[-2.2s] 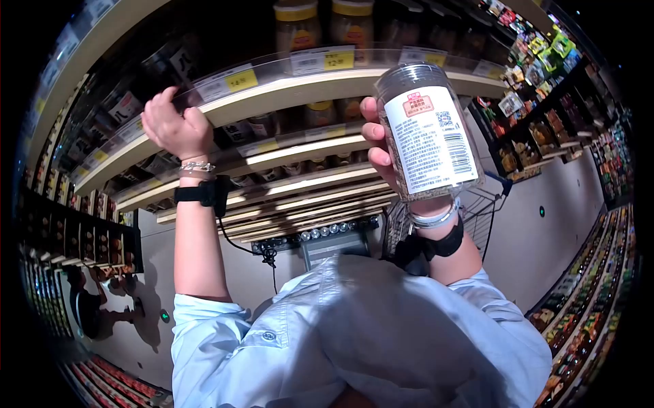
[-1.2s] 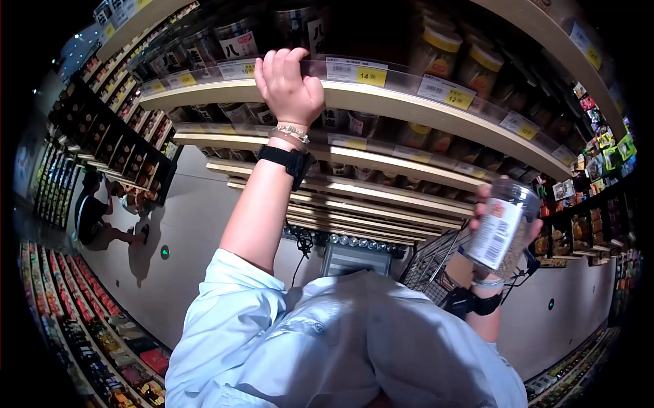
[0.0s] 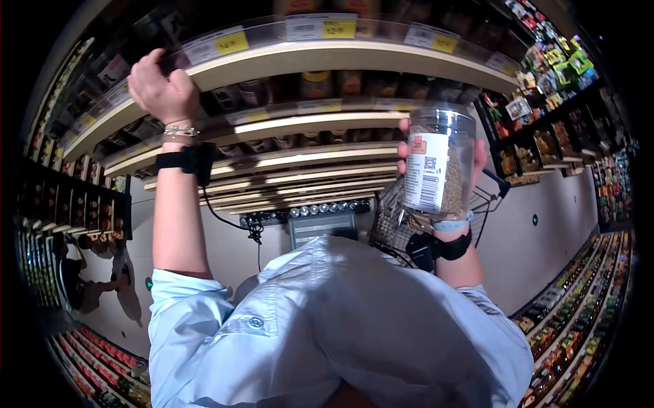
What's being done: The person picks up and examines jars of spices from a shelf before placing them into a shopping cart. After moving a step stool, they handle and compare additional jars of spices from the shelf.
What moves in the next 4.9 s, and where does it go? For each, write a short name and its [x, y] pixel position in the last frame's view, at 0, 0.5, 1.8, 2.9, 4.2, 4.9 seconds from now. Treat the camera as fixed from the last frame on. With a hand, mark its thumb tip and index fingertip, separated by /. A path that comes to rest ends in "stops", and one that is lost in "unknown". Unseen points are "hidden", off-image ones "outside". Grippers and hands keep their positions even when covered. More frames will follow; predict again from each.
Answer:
clear cumin jar with white label: [439, 163] [451, 167] [484, 131] [431, 139] [375, 174] [373, 185]
left hand: [172, 65]/[164, 44] [168, 65]/[163, 44] [174, 67]/[165, 47] [172, 66]/[164, 43] [359, 217]/[362, 114] [373, 225]/[369, 133]
right hand: [483, 134]/[410, 116] [500, 149]/[422, 111] [529, 130]/[481, 81] [389, 161]/[492, 100] [413, 157]/[418, 107] [415, 187]/[378, 138]

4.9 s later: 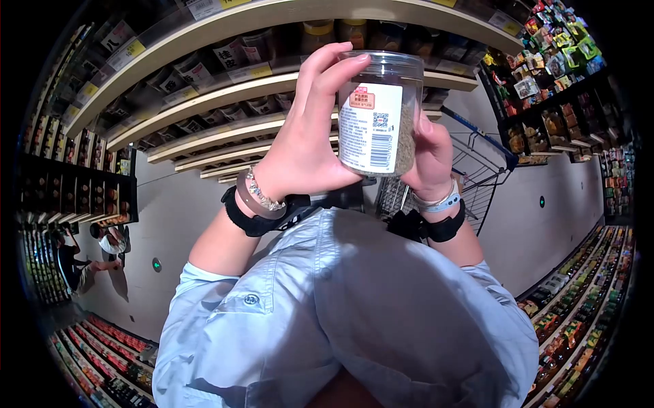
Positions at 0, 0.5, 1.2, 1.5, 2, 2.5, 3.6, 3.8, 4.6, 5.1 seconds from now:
clear cumin jar with white label: [378, 114] [377, 124] [423, 150] [436, 138] [423, 121] [384, 100] [358, 108] [369, 113] [395, 112] [403, 109]
left hand: [380, 159]/[370, 51] [373, 151]/[377, 71] [261, 17]/outside [262, 13]/outside [255, 15]/outside [268, 12]/outside outside outside outside outside
right hand: [422, 117]/[381, 76] [401, 128]/[386, 78] [424, 165]/[429, 97] [432, 151]/[451, 86] [422, 132]/[433, 68] [397, 89]/[388, 52] [372, 97]/[358, 63] [383, 104]/[369, 68] [414, 105]/[400, 66] [414, 108]/[410, 64]

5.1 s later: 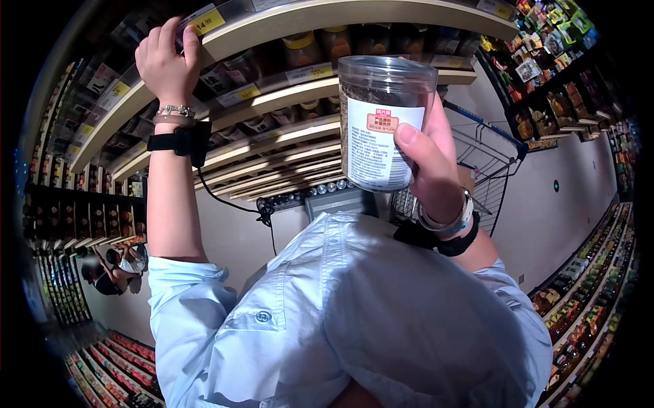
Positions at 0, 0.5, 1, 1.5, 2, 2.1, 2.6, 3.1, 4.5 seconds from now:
clear cumin jar with white label: [384, 124] [364, 126] [356, 126] [354, 124] [354, 124] [353, 124] [349, 130] [333, 142] [330, 139]
right hand: [393, 125]/[389, 71] [375, 124]/[370, 75] [376, 113]/[358, 85] [394, 99]/[349, 97] [396, 100]/[349, 97] [394, 101]/[348, 98] [391, 104]/[344, 106] [348, 135]/[340, 90] [346, 125]/[335, 91]

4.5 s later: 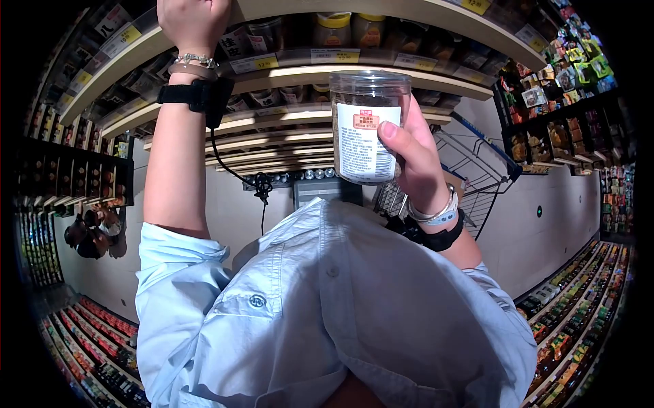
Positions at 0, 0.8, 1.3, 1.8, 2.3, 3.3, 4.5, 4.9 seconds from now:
clear cumin jar with white label: [368, 128] [298, 21] outside outside outside outside stops
clear star anise jar with white label: hidden outside outside outside outside outside [295, 83] [293, 68]
right hand: [385, 117]/[372, 79] [307, 17]/outside outside unknown

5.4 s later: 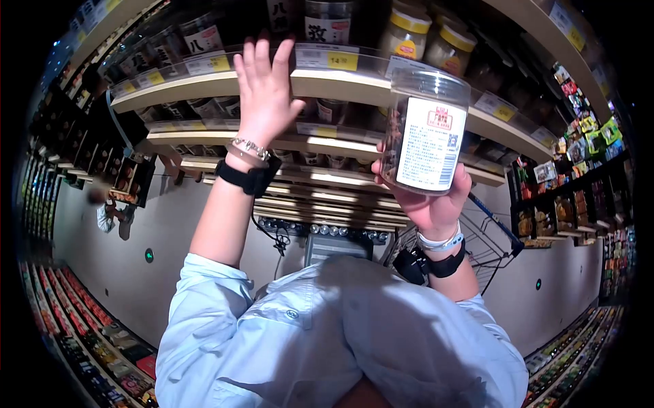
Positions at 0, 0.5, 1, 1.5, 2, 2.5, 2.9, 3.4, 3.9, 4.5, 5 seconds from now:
clear star anise jar with white label: [424, 133] [428, 139] [421, 150] [431, 161] [437, 168] [453, 184] [448, 188] [443, 190] [478, 218] [426, 272] [399, 272]
clear star anise jar with white label: [281, 13] [281, 13] [281, 13] [281, 13] [282, 16] [283, 19] [276, 22] [273, 30] [281, 40] hidden hidden
left hand: [299, 91]/[291, 35] [291, 80]/[292, 38] [290, 78]/[290, 37] [311, 93]/[285, 35] [293, 10]/outside outside outside outside [300, 36]/[299, 8] [299, 76]/[307, 59] [274, 66]/[271, 55]
right hand: [470, 157]/[405, 120] [468, 167]/[417, 130] [467, 179]/[428, 144] [450, 187]/[424, 153] [464, 198]/[433, 165] [473, 212]/[452, 185] [471, 216]/[445, 189] [472, 219]/[444, 191] [485, 249]/[469, 214] [416, 276]/[425, 270] [390, 276]/[404, 268]

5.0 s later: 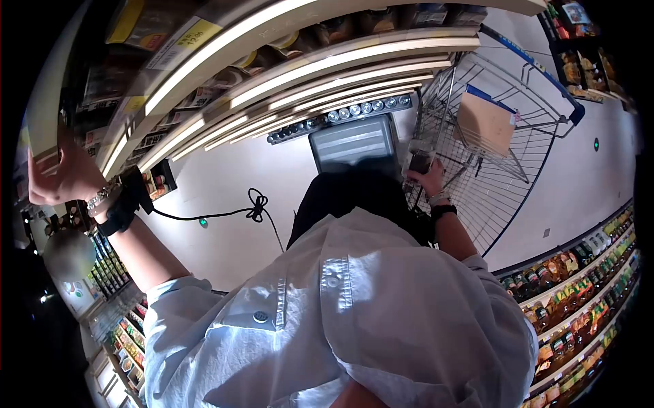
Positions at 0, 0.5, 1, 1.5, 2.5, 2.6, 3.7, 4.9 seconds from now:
clear star anise jar with white label: [419, 161] [417, 154] [419, 154] [426, 150] [439, 149] [444, 152] [423, 226] [369, 252]
gray plastic step stool: [355, 149] [355, 149] [355, 149] [355, 149] [363, 149] [357, 153] [305, 177] [296, 174]
left hand: [59, 121]/[39, 145] [46, 129]/[37, 170] [73, 105]/[46, 139] [104, 176]/[90, 187] [318, 161]/[329, 163] [314, 165]/[326, 166] [273, 185]/[280, 183] [262, 184]/[270, 181]
right hand: [406, 171]/[425, 153] [405, 163]/[425, 149] [409, 163]/[431, 148] [415, 159]/[432, 149] [432, 158]/[442, 150] [436, 162]/[447, 154] [415, 232]/[427, 224] [357, 258]/[377, 249]

